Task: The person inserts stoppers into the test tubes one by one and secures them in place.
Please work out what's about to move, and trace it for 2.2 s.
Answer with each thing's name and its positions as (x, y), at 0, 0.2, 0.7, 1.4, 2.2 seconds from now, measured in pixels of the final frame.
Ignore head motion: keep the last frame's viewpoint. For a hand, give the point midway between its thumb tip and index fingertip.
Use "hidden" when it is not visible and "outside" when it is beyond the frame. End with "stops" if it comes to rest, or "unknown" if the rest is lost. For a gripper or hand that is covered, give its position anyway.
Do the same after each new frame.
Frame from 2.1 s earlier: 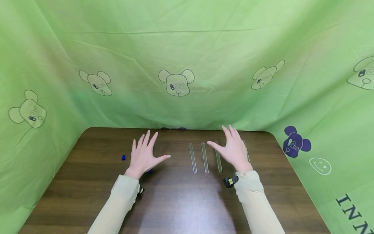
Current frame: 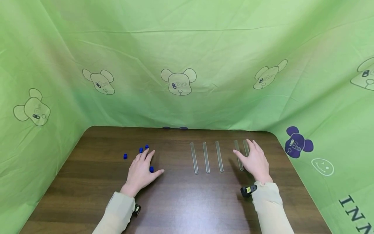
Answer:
left hand: (169, 160) (168, 163) (166, 166) stops
right hand: (251, 144) (253, 146) (257, 149) (259, 155) (258, 157)

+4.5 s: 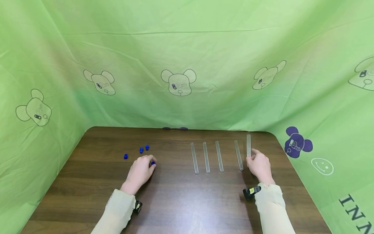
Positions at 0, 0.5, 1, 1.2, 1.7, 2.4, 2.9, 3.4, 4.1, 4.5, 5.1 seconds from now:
blue stopper: (153, 163) (154, 159) (160, 153) (162, 152) (167, 148) (167, 143) (172, 142) (176, 141) (181, 140) (183, 139) (185, 139)
clear test tube: (249, 151) (246, 148) (241, 147) (237, 146) (227, 144) (217, 144) (210, 146) (204, 148) (197, 153) (193, 156) (190, 161)
left hand: (165, 163) (167, 159) (172, 153) (174, 151) (179, 149) (178, 143) (183, 142) (188, 140) (192, 137) (193, 136) (194, 135)
right hand: (260, 154) (257, 151) (251, 147) (247, 146) (236, 146) (226, 145) (218, 146) (212, 149) (205, 154) (202, 158) (199, 161)

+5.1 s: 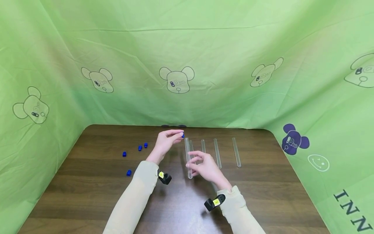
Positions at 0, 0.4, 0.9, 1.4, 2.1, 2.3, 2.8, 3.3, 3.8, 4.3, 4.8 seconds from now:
left hand: (192, 132) (192, 133) (193, 136) (193, 138) (194, 140) stops
right hand: (197, 158) (196, 162) (195, 163) (194, 163) (194, 163) stops

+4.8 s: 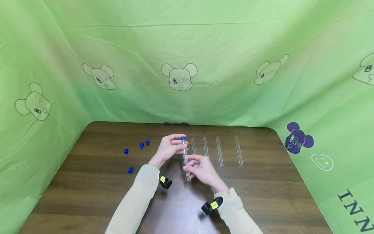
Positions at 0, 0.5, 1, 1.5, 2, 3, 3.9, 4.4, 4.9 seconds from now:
blue stopper: (183, 138) (182, 138) (182, 138) (183, 137) (182, 136) (190, 134) (207, 131) (217, 130) (225, 127)
clear test tube: (186, 160) (185, 159) (186, 159) (186, 158) (186, 157) (192, 155) (207, 152) (215, 149) (224, 147)
left hand: (196, 140) (195, 140) (196, 140) (196, 138) (196, 138) (192, 140) (185, 141) (175, 137) (167, 132)
right hand: (194, 163) (193, 162) (194, 161) (195, 160) (195, 160) (200, 158) (215, 154) (224, 152) (232, 149)

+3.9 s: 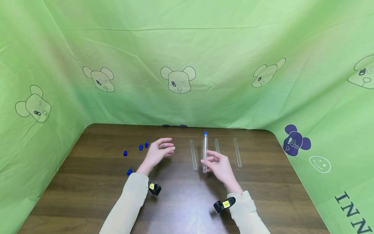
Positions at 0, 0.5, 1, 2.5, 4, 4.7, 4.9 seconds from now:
blue stopper: (206, 133) (215, 132) (224, 129) (246, 125) (250, 136) stops
clear test tube: (205, 153) (214, 151) (222, 149) (244, 143) (252, 151) stops
left hand: (183, 143) (174, 139) (166, 134) (158, 135) (157, 141) stops
right hand: (214, 156) (222, 154) (230, 150) (252, 145) (260, 153) stops

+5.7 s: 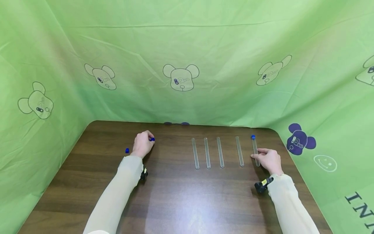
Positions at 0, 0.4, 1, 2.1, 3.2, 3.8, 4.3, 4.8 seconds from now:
blue stopper: (153, 139) (154, 140) (156, 141) (161, 143) (167, 145) stops
left hand: (164, 139) (165, 140) (168, 141) (173, 143) (179, 144) stops
right hand: (264, 152) (265, 152) (266, 151) (261, 140) (250, 149) stops

